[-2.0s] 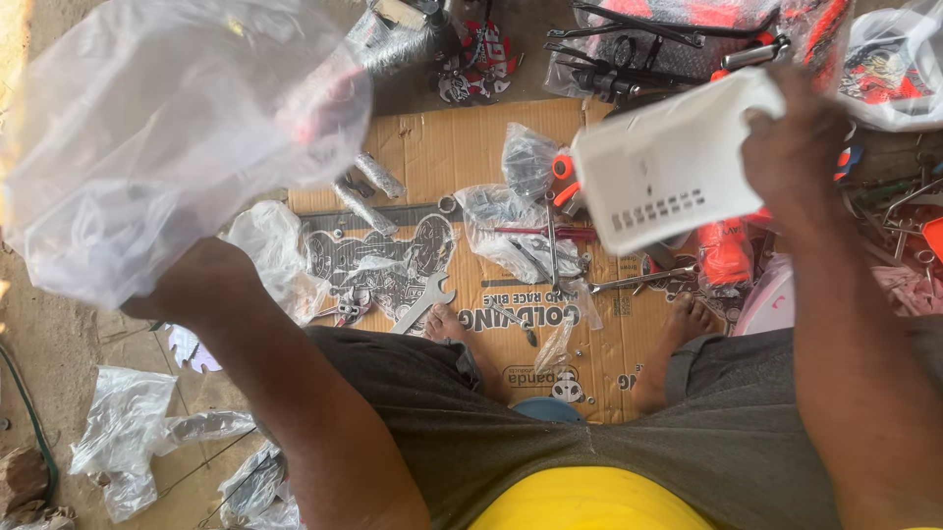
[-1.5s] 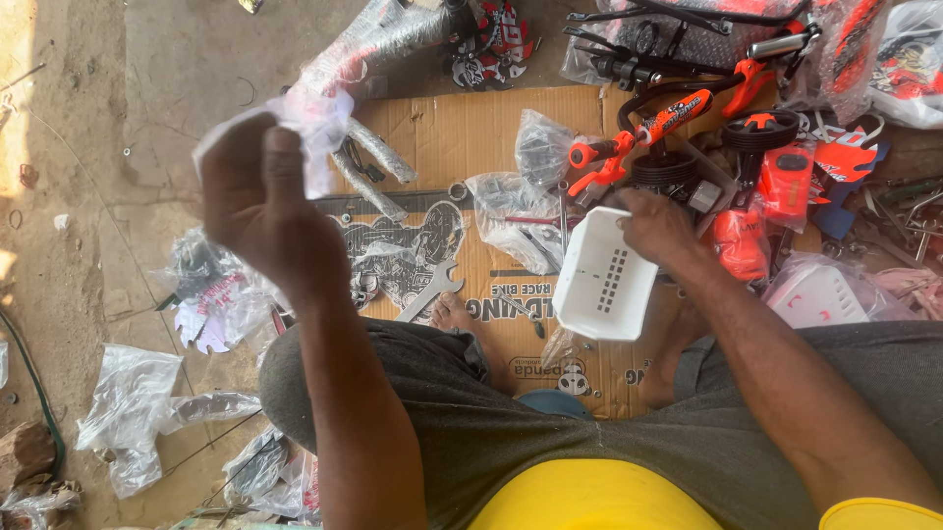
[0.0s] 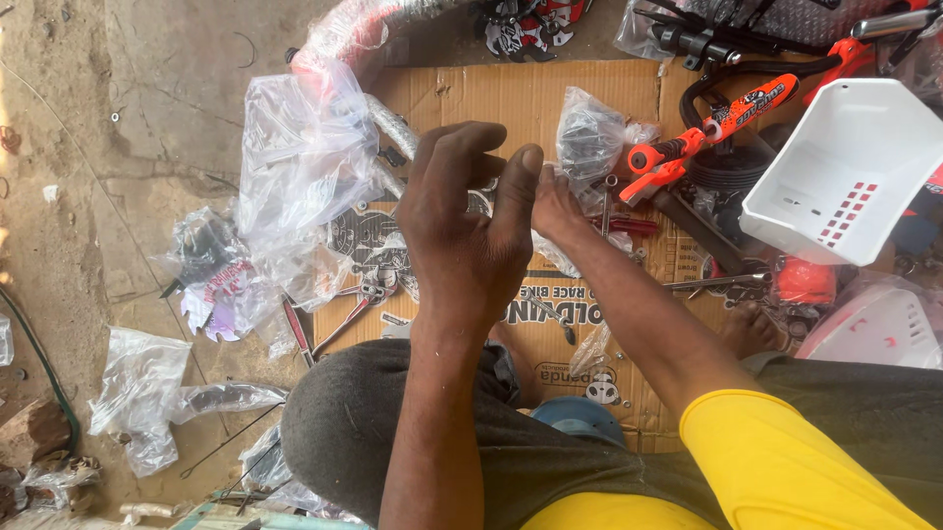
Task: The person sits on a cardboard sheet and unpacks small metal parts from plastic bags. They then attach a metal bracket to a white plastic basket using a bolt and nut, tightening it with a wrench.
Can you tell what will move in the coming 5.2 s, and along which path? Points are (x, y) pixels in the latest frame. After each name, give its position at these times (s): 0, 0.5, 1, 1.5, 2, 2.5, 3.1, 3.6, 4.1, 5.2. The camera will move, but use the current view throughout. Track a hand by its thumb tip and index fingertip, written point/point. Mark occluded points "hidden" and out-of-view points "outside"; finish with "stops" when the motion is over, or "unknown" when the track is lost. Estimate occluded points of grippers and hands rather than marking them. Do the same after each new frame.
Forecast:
large clear plastic bag: (306, 155) (306, 155) (306, 155) (306, 155) (306, 155) (306, 155) (306, 155) (306, 155) (305, 124) outside
crumpled whitish plastic bag: (548, 243) (548, 243) (583, 254) (546, 272) (467, 213) (321, 345) (211, 445) stops
small clear plastic parts bag: (588, 135) (588, 135) (588, 135) (588, 135) (588, 135) (591, 142) (556, 138) (523, 227) (510, 225) (528, 247)
left hand: (532, 153)/(501, 138) (570, 151)/(537, 137) (576, 138)/(544, 121) (551, 140)/(519, 122) (372, 158)/(374, 146) (158, 254)/(193, 227) (561, 291)/(556, 257) (385, 150)/(360, 80) (326, 134)/(327, 133) (706, 281)/(711, 227)
right hand: (519, 196)/(511, 165) (585, 222)/(584, 225) (547, 257)/(545, 231) (555, 197)/(563, 208) (588, 195)/(595, 179) (566, 201)/(578, 167) (535, 162)/(557, 106) (531, 234)/(547, 196) (510, 237)/(517, 213) (729, 266)/(720, 228)

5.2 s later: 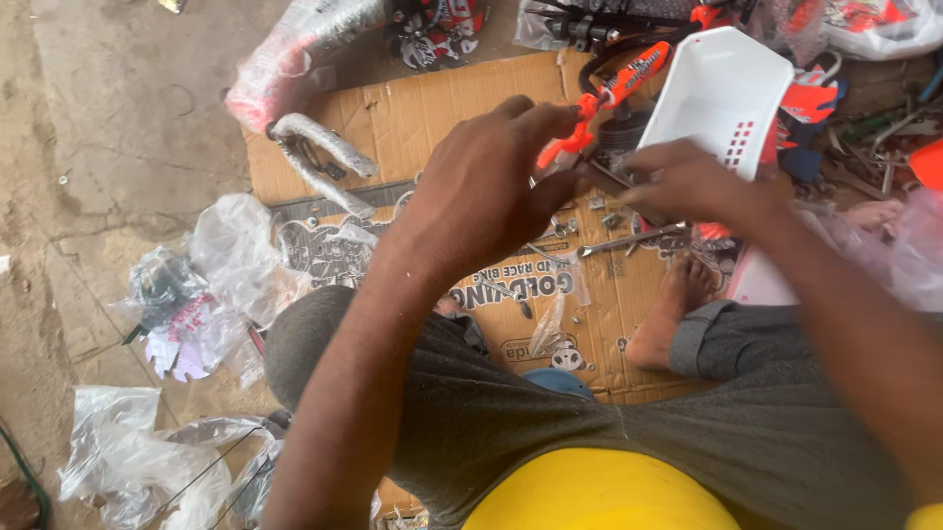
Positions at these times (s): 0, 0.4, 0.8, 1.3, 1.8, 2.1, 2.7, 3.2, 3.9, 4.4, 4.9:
small clear plastic parts bag: (466, 234) (477, 243) (495, 237) (582, 161) (570, 159) (562, 155) (586, 169) (594, 197) (589, 184) (575, 154) (580, 158)
left hand: (569, 180)/(561, 136) (476, 172)/(457, 148) (484, 187)/(482, 158) (554, 181)/(544, 177) (553, 182)/(548, 170) (544, 178)/(541, 165) (577, 195)/(570, 162) (576, 192)/(578, 189) (567, 180)/(567, 182) (553, 185)/(563, 167) (568, 188)/(563, 173)
right hand: (636, 204)/(621, 174) (492, 211)/(483, 192) (506, 216)/(512, 217) (629, 148)/(616, 145) (583, 174)/(576, 141) (574, 189)/(575, 167) (615, 164)/(608, 156) (616, 173)/(612, 130) (613, 158)/(600, 143) (596, 181)/(595, 165) (596, 169)/(605, 165)

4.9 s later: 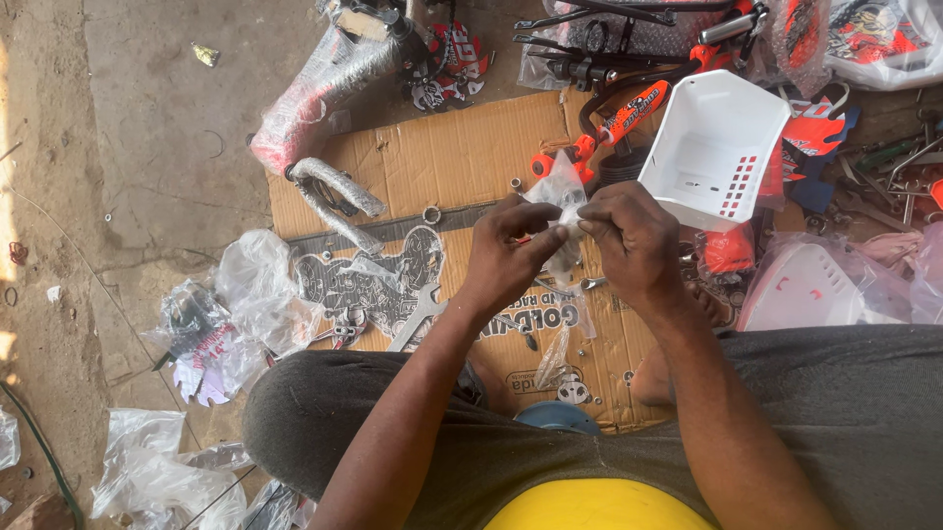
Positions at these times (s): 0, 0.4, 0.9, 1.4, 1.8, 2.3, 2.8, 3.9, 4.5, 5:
small clear plastic parts bag: (561, 209) (549, 213) (542, 209) (537, 193) (540, 197) (548, 233) (534, 210) (550, 230) (548, 225) (548, 234)
left hand: (556, 233)/(553, 218) (556, 231)/(541, 226) (530, 214)/(530, 220) (546, 225)/(539, 226) (539, 222)/(542, 225) (550, 248)/(550, 243) (545, 240)/(545, 236) (549, 225)/(552, 220) (546, 221)/(541, 219) (537, 225)/(534, 205)
right hand: (581, 217)/(589, 214) (564, 220)/(579, 218) (565, 212)/(576, 209) (562, 222)/(575, 221) (553, 231)/(551, 218) (563, 249)/(555, 217) (549, 236)/(563, 230) (570, 237)/(551, 216) (549, 219)/(557, 208) (553, 212)/(557, 201)

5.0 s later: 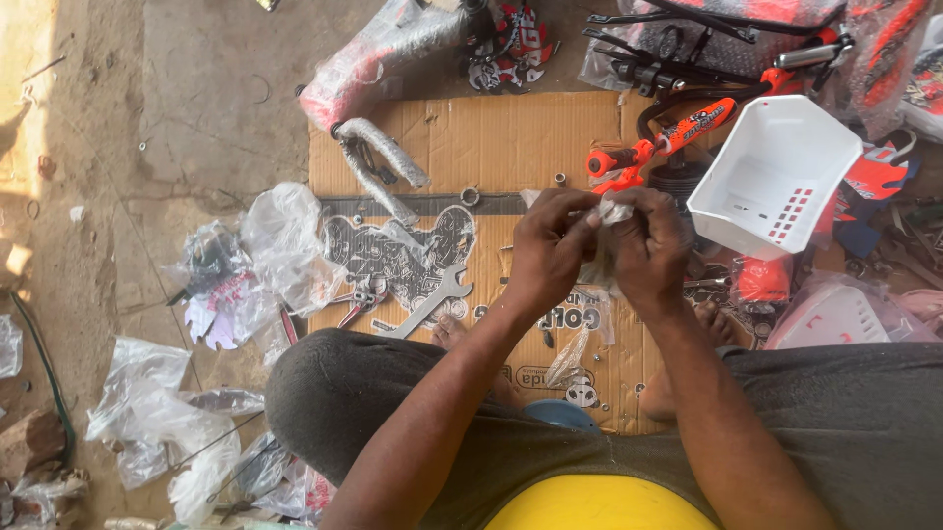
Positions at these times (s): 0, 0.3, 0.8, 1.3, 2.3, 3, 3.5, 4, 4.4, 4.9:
small clear plastic parts bag: (604, 228) (602, 252) (551, 169) (607, 217) (595, 227) (589, 219) (581, 234) (567, 223) (561, 252) (545, 237)
left hand: (595, 218)/(594, 197) (598, 220)/(596, 212) (569, 198)/(568, 188) (576, 183)/(578, 192) (585, 226)/(578, 224) (581, 208)/(572, 208) (573, 200)/(563, 202) (568, 188)/(560, 193) (570, 184)/(559, 192) (546, 165)/(536, 175)
right hand: (613, 207)/(619, 197) (606, 219)/(609, 210) (597, 222)/(599, 213) (637, 204)/(646, 210) (610, 194)/(606, 187) (606, 197)/(605, 187) (626, 187)/(620, 175) (613, 193)/(601, 190) (573, 228)/(574, 211) (588, 254)/(594, 231)

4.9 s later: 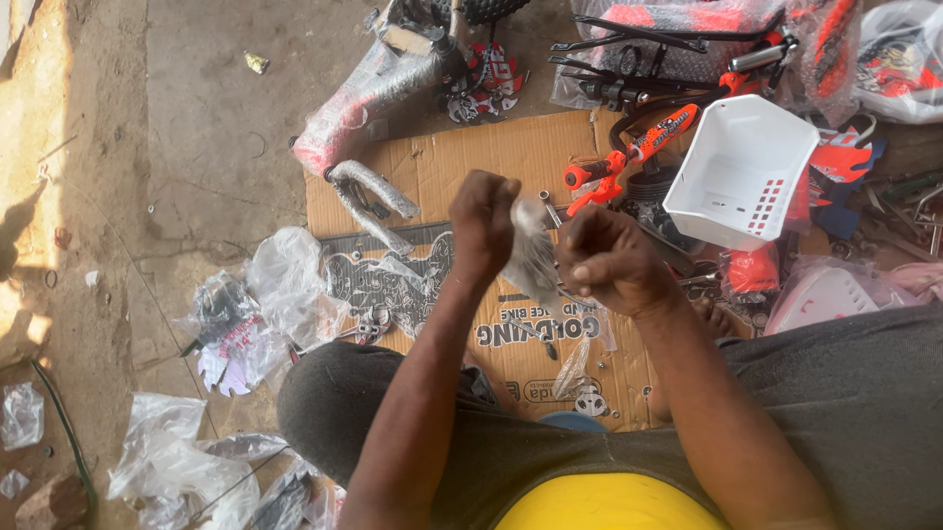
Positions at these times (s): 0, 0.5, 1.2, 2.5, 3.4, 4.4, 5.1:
small clear plastic parts bag: (530, 250) (530, 256) (549, 265) (528, 216) (532, 276) (534, 296) (539, 285)
left hand: (523, 183)/(516, 194) (514, 179)/(506, 192) (530, 192)/(519, 201) (486, 166)/(489, 172) (531, 171)/(517, 169) (551, 230)/(535, 216) (540, 230)/(531, 219)
right hand: (571, 261)/(574, 239) (535, 235)/(534, 226) (570, 212)/(574, 179) (552, 227)/(542, 197) (536, 275)/(544, 244) (549, 276)/(555, 261) (569, 259)/(569, 249)

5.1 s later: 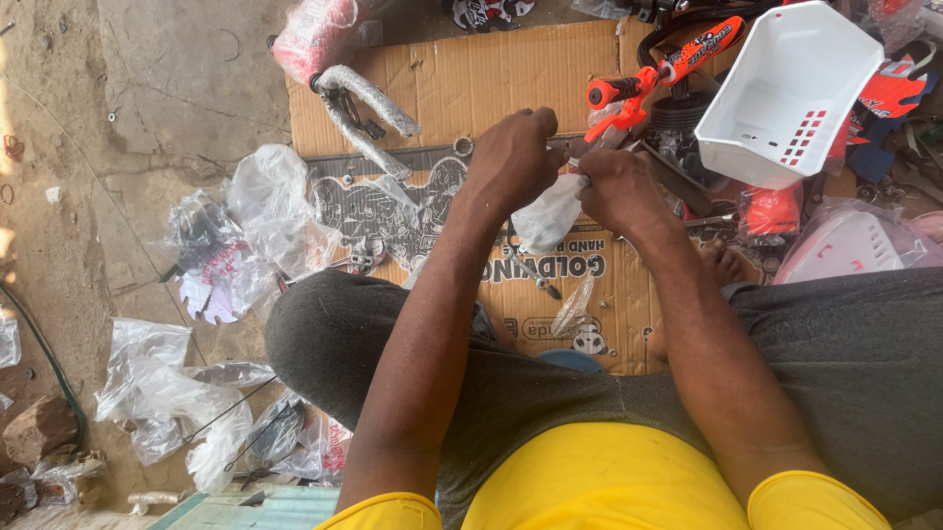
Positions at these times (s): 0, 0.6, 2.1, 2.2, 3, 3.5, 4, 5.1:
small clear plastic parts bag: (550, 213) (579, 190) (584, 82) (628, 66) (236, 197) stops
clear packet of dark metal parts: hidden (521, 241) (521, 241) (521, 241) (572, 190) (596, 166) (567, 159) (543, 136)
left hand: (556, 151)/(546, 138) (597, 198)/(578, 127) (582, 130)/(571, 114) (579, 128)/(564, 108) (570, 110)/(555, 95) (569, 156)/(552, 141) (562, 159)/(547, 145) (536, 165)/(535, 147)
right hand: (582, 188)/(583, 176) (599, 159)/(597, 145) (587, 125)/(591, 94) (604, 100)/(612, 73) (492, 224)/(491, 173) (614, 140)/(594, 145) (528, 216)/(535, 211) (532, 178)/(526, 174)

